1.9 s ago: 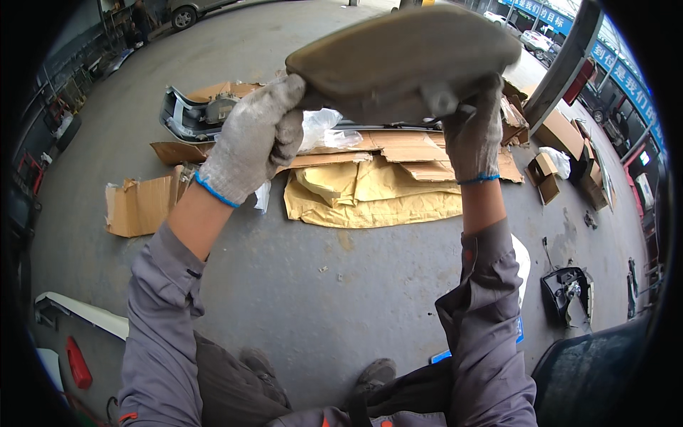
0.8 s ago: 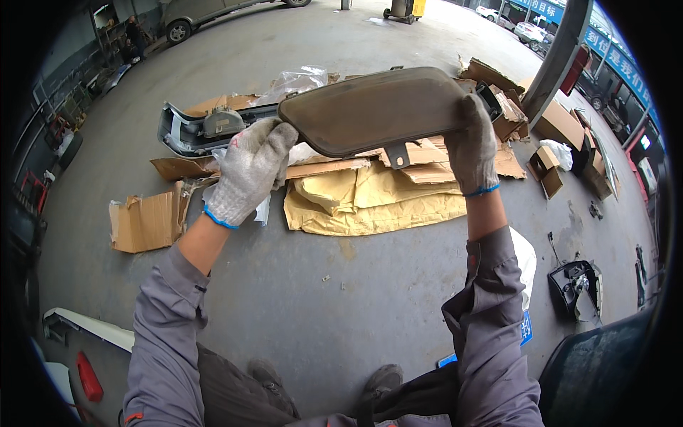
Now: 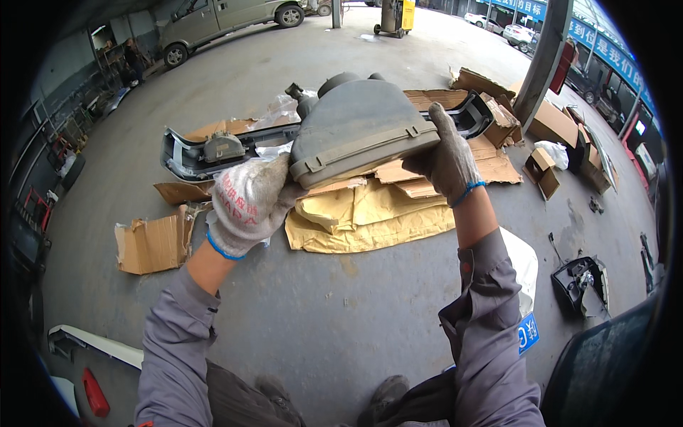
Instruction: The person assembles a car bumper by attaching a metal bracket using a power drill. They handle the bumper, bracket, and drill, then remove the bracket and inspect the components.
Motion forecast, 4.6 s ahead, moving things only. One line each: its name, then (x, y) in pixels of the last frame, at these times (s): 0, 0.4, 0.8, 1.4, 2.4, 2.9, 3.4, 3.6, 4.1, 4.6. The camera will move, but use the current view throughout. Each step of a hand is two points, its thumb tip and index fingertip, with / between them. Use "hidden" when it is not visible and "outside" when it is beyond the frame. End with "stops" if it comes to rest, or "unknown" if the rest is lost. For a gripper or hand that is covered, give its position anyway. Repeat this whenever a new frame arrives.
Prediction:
gray fog lamp housing: (357, 130) (375, 134) (383, 142) (405, 146) (383, 160) (384, 159) (384, 179) (395, 237) (406, 359) (401, 365)
left hand: (299, 188)/(291, 153) (304, 187)/(302, 158) (310, 193)/(310, 169) (314, 197)/(303, 178) (316, 186)/(308, 172) (316, 183)/(311, 179) (325, 207)/(321, 201) (348, 257)/(341, 255) (374, 372)/(367, 378) (372, 377)/(365, 385)
right hand: (437, 105)/(413, 120) (457, 111)/(439, 99) (446, 129)/(428, 102) (465, 132)/(453, 107) (451, 129)/(439, 100) (452, 127)/(437, 98) (436, 134)/(421, 117) (429, 190)/(417, 185) (428, 326)/(419, 324) (424, 348)/(419, 345)

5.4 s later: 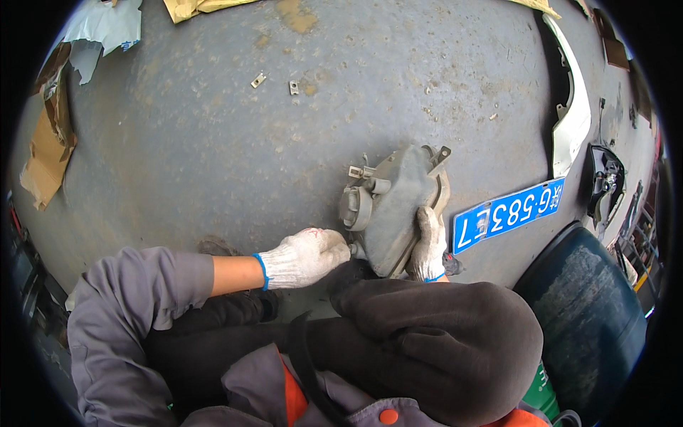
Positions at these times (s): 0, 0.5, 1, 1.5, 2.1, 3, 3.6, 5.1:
gray fog lamp housing: (393, 209) (396, 211) (393, 210) (391, 209) (395, 210) (394, 209) (395, 208) (420, 203)
left hand: (347, 253)/(339, 251) (343, 261)/(323, 254) (348, 256)/(332, 257) (334, 260)/(331, 248) (350, 252)/(333, 270) (342, 256)/(324, 249) (339, 251)/(330, 242) (238, 223)/(221, 213)
right hand: (422, 207)/(417, 191) (421, 211)/(420, 194) (421, 210)/(417, 193) (420, 209)/(417, 193) (420, 211)/(419, 194) (423, 210)/(419, 191) (421, 209)/(421, 189) (473, 198)/(431, 163)

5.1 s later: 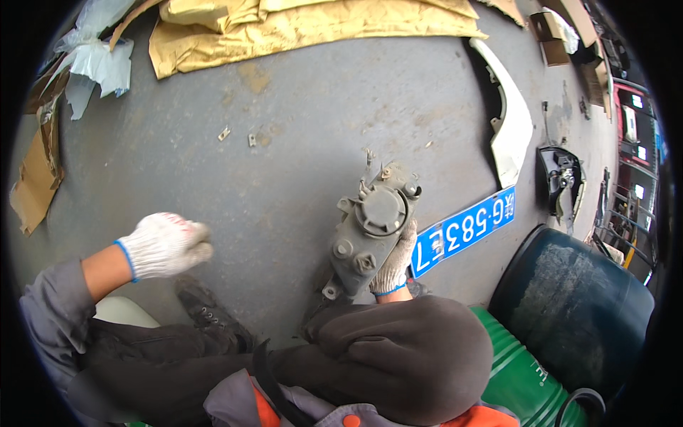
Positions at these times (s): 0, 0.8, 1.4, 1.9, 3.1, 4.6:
gray fog lamp housing: (370, 230) (377, 196) (367, 191) stops
small metal clip: (252, 140) (252, 140) (252, 140) (252, 140) (232, 133) (225, 152)
left hand: (212, 252)/(198, 246) (177, 215)/(184, 215) (182, 218)/(187, 219) (182, 195)/(194, 189) (191, 198)/(193, 209) (167, 169)/(182, 173)
right hand: (416, 217)/(376, 194) (413, 192)/(394, 178) (417, 201)/(411, 198) (289, 53)/(295, 33) (243, 126)/(245, 122) (255, 134)/(267, 95)

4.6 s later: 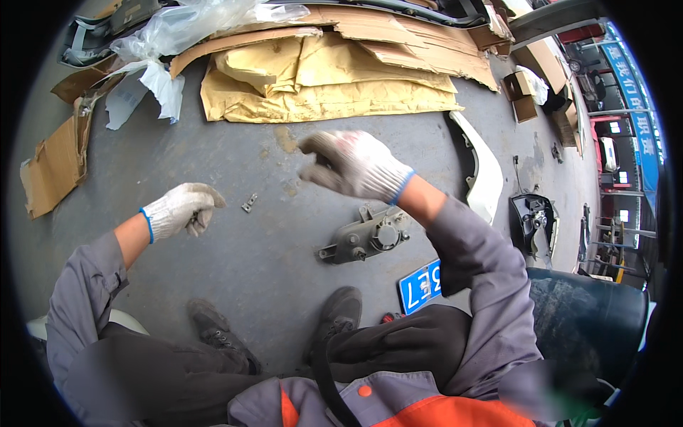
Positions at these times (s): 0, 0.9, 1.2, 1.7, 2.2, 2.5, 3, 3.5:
gray fog lamp housing: (368, 236) (437, 221) (440, 225) (431, 211) stops
left hand: (212, 200)/(221, 207) (220, 232)/(210, 237) (217, 237)/(212, 241) (220, 246)/(224, 249) (221, 241)/(219, 244) (217, 240)/(216, 243) (217, 239)/(216, 242) (225, 224)/(222, 234)
right hand: (306, 181)/(312, 156) (444, 241)/(464, 218) (445, 235)/(466, 207) (332, 156)/(330, 127) (266, 195)/(263, 190) (262, 202)/(261, 198) (262, 201)/(264, 195) (248, 201)/(253, 192)

